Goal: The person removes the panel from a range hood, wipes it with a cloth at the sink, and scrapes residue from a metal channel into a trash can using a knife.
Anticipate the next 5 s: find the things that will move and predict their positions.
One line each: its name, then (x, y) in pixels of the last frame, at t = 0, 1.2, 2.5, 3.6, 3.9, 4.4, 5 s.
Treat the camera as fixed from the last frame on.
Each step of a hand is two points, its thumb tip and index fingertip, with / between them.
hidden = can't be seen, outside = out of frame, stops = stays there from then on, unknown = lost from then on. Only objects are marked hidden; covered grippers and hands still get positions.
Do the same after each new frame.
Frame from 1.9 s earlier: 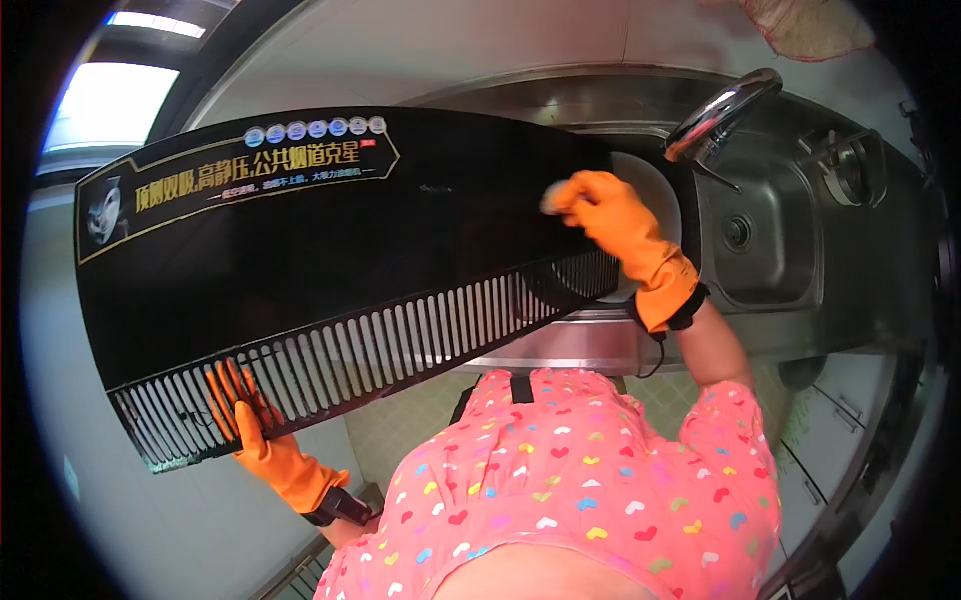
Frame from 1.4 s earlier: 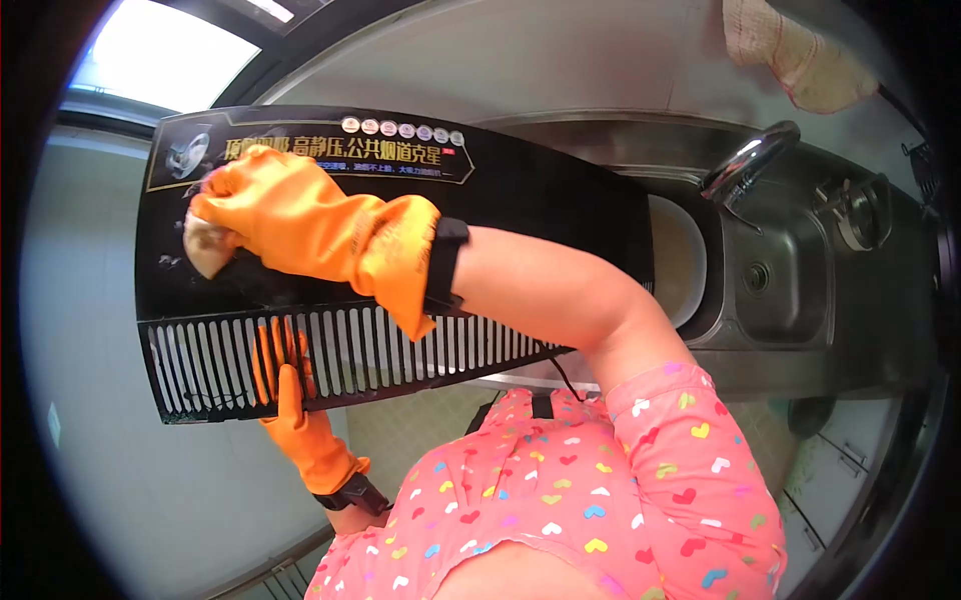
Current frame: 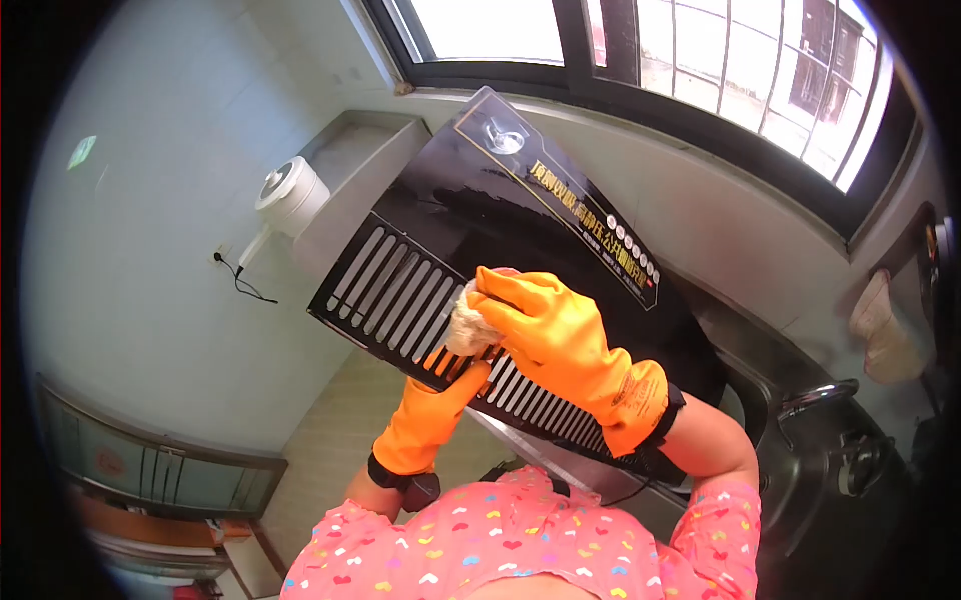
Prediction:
black range hood panel: (548, 267) (588, 321) (596, 355) (538, 314) (540, 313) (544, 311) (531, 297)
small beige cloth: (468, 322) (704, 396) (674, 420) (403, 373) (344, 346) (351, 330) (358, 312)
left hand: (480, 369)/(487, 336) (470, 374)/(465, 331) (475, 371)/(471, 323) (479, 391)/(487, 359) (484, 394)/(494, 362) (495, 386)/(510, 351) (480, 370)/(494, 329)
right hand: (503, 328)/(483, 299) (700, 394)/(703, 393) (675, 424)/(679, 418) (416, 375)/(395, 355) (372, 353)/(341, 330) (364, 321)/(328, 303) (368, 314)/(341, 298)

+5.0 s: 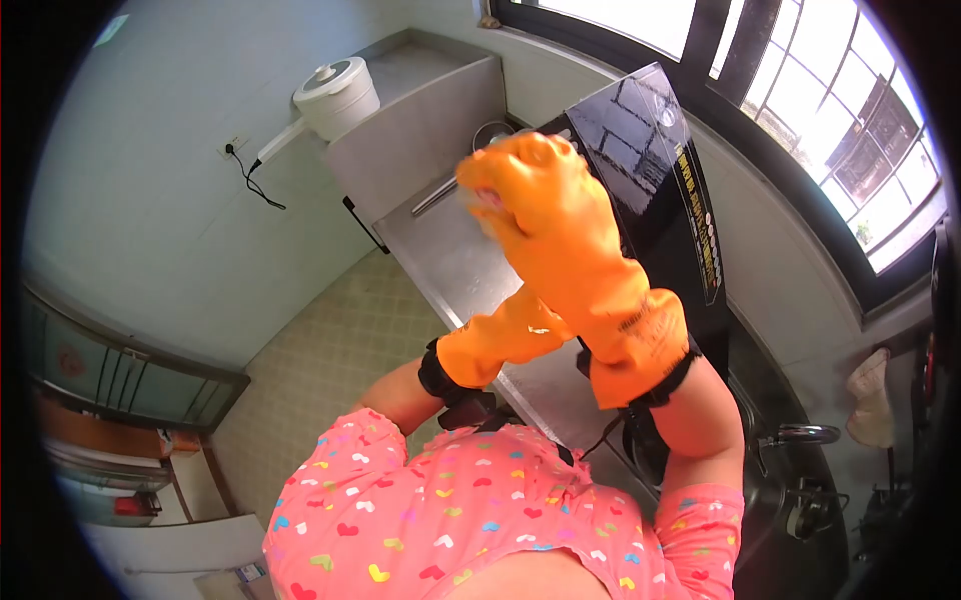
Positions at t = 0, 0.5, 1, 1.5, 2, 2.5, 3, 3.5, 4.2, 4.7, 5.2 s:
black range hood panel: (653, 240) (635, 236) (637, 284) (630, 319) (619, 363) (621, 366) (613, 370) (612, 366) (587, 349) (602, 336) (607, 338)
small beige cloth: (485, 199) (639, 284) (617, 333) (687, 414) (617, 393) (686, 462) (660, 439) (711, 463) (708, 415) (702, 371) (679, 380)
left hand: (585, 301)/(601, 264) (603, 306)/(613, 263) (587, 309)/(597, 274) (552, 298)/(557, 272) (517, 300)/(523, 291) (513, 298)/(518, 295) (498, 295)/(503, 293) (488, 299)/(494, 299) (450, 298)/(455, 301) (477, 310)/(484, 313) (491, 311)/(496, 314)
right hand: (493, 205)/(473, 176) (643, 287)/(639, 265) (619, 339)/(619, 318) (689, 415)/(692, 405) (599, 406)/(600, 396) (693, 459)/(695, 455) (638, 455)/(639, 454) (713, 465)/(716, 454) (701, 438)/(700, 435) (703, 381)/(704, 372) (669, 401)/(670, 395)

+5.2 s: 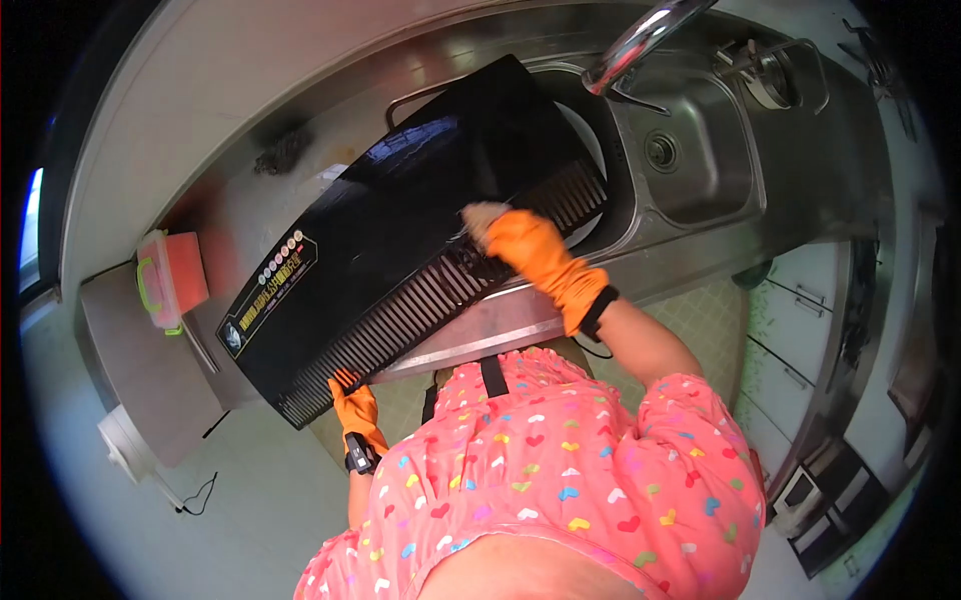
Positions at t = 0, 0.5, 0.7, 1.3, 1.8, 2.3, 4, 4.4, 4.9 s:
black range hood panel: (402, 232) (403, 236) (403, 229) (403, 232) (411, 237) (432, 249) (479, 216) stops
small beige cloth: (480, 220) (500, 210) (427, 283) (603, 167) hidden hidden hidden hidden hidden
long metal channel: hidden hidden hidden hidden hidden hidden (850, 256) (836, 291) (837, 307)
left hand: (328, 382)/(333, 371) (326, 382)/(331, 371) (325, 383)/(330, 372) (321, 379)/(326, 369) (309, 385)/(316, 375) (329, 374)/(308, 360) (716, 296)/(707, 300) (835, 289)/(819, 286) (825, 328)/(819, 321)
right hand: (501, 251)/(493, 247) (487, 255)/(481, 251) (436, 319)/(430, 313) (602, 192)/(595, 187) (632, 151)/(624, 137) (631, 231)/(641, 209) (857, 259)/(859, 254) (829, 312)/(833, 296) (844, 329)/(847, 317)

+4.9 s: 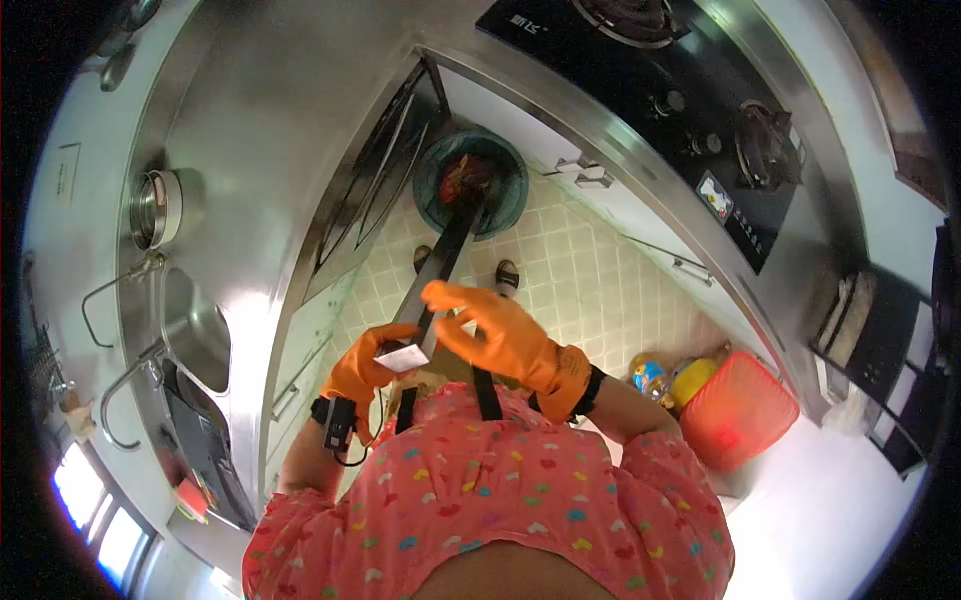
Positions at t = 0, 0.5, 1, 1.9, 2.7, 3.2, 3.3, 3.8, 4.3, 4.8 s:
long metal channel: (441, 267) (437, 292) (422, 289) (380, 344) (355, 387) (348, 405) (351, 401) (367, 365) (368, 345) (354, 379)
green lined trash can: (470, 184) (470, 184) (469, 188) (414, 276) stops
white cabinet door: (518, 127) (518, 127) (518, 127) (518, 127) (444, 169) (400, 183) stops
wooden-handled kitchen knife: hidden hidden hidden hidden hidden hidden hidden (559, 61) (565, 55) (561, 119)
left hand: (406, 356)/(418, 331) (404, 384)/(408, 364) (372, 396)/(374, 371) (325, 446)/(316, 427) (318, 450)/(311, 434) (321, 453)/(316, 439) (322, 453)/(318, 439) (328, 444)/(314, 435) (337, 434)/(315, 426) (331, 453)/(321, 437)
right hand: (445, 327)/(439, 291) (522, 226)/(525, 232) (491, 237)/(495, 228) (559, 181)/(573, 172) (432, 253)/(452, 225) (455, 267)/(454, 242) (488, 228)/(491, 211) (574, 89)/(585, 80) (573, 96)/(591, 88) (552, 150)/(572, 140)

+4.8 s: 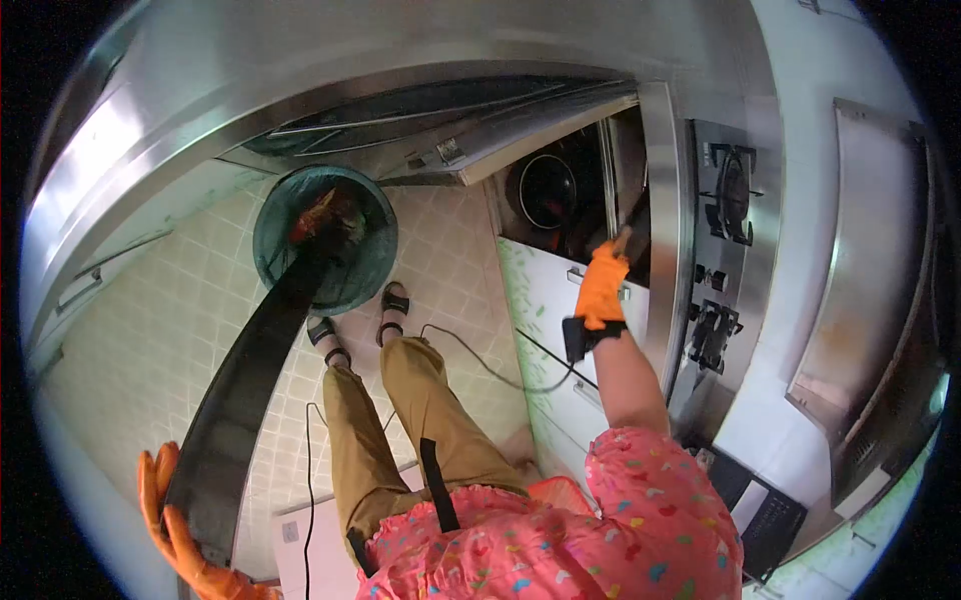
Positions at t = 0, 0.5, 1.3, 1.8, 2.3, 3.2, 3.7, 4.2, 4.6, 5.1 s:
long metal channel: (252, 367) (221, 471) (272, 458) (291, 443) (254, 444) (243, 457) (240, 426) (239, 411) (234, 402) (231, 404)
white cabinet door: (510, 138) (510, 138) (552, 178) (545, 166) stops
wooden-handled kitchen knife: (631, 222) (430, 353) (505, 256) (521, 269) (348, 438) (300, 405) (308, 334) (303, 329) (296, 339) (313, 316)
left hand: (179, 519)/(144, 455) (181, 528)/(156, 475) (211, 544)/(186, 484) (229, 534)/(198, 480) (218, 517)/(194, 475) (252, 526)/(224, 485) (247, 524)/(220, 485) (243, 524)/(214, 482) (235, 520)/(210, 480) (238, 522)/(206, 480)
right hand: (600, 237)/(615, 242) (530, 339)/(528, 310) (558, 291)/(564, 272) (556, 325)/(560, 315) (451, 428)/(433, 402) (364, 412)/(363, 408) (340, 351)/(333, 341) (351, 348)/(340, 328) (352, 360)/(343, 348) (365, 326)/(360, 319)

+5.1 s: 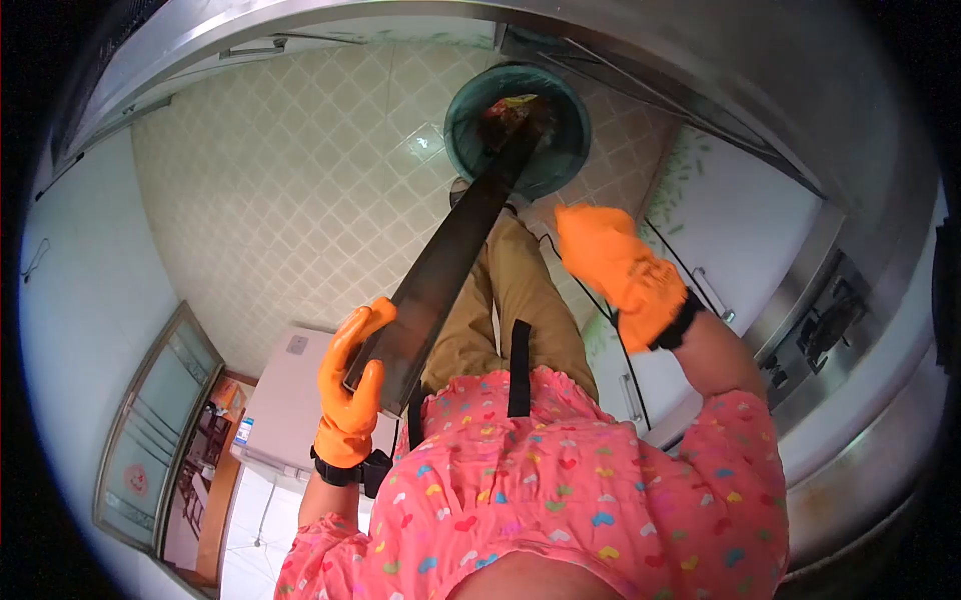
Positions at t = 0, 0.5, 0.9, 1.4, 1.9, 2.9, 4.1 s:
long metal channel: (447, 258) (440, 257) (438, 252) (439, 249) (435, 255) (455, 235) (398, 285)
wooden-handled kitchen knife: (538, 217) (526, 188) (515, 226) (541, 211) (519, 188) (522, 185) (481, 196)
left hand: (376, 365)/(367, 311) (370, 364)/(360, 307) (363, 355)/(347, 302) (367, 360)/(351, 304) (369, 367)/(355, 308) (363, 353)/(355, 296) (344, 327)/(395, 311)
right hand: (572, 253)/(570, 244) (553, 213)/(556, 209) (541, 256)/(542, 242) (569, 232)/(567, 211) (550, 207)/(555, 205) (530, 199)/(532, 189) (500, 229)/(502, 215)

